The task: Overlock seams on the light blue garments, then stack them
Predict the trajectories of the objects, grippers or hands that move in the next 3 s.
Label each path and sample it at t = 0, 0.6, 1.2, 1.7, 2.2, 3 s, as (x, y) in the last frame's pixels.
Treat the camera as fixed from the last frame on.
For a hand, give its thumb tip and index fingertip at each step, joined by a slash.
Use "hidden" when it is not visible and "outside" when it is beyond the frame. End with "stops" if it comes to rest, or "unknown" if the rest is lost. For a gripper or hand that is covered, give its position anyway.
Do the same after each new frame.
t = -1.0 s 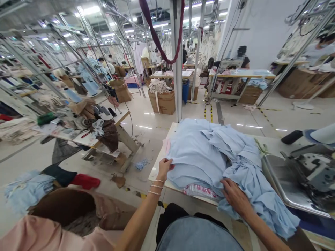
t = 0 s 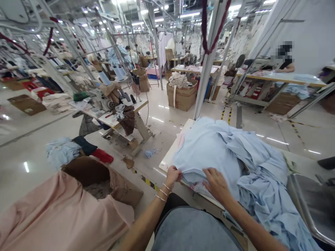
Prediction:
bunch of light blue garment layers: (207, 152) (203, 151) (203, 151) (202, 141) (221, 143) (235, 148)
light blue garment panel: hidden hidden (200, 169) (200, 169) (200, 169) (193, 165)
left hand: (180, 167)/(181, 170) (168, 179)/(169, 180) (174, 153)/(175, 155) (177, 152)/(178, 154) (190, 153)/(189, 149) (190, 162)/(186, 163)
right hand: (205, 179)/(203, 173) (186, 167)/(183, 161) (211, 144)/(212, 143) (198, 148)/(199, 147) (232, 140)/(235, 141) (259, 144)/(260, 144)

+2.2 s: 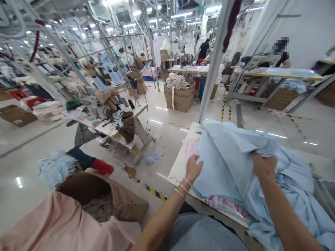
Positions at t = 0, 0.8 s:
bunch of light blue garment layers: (238, 150) (254, 154)
light blue garment panel: (212, 173) (201, 171)
left hand: (203, 163)/(201, 158) (203, 173)/(198, 174)
right hand: (250, 147)/(253, 146) (282, 149)/(282, 149)

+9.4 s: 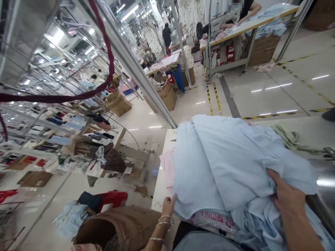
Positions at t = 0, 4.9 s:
left hand: (177, 194)/(173, 200) (182, 200)/(185, 201)

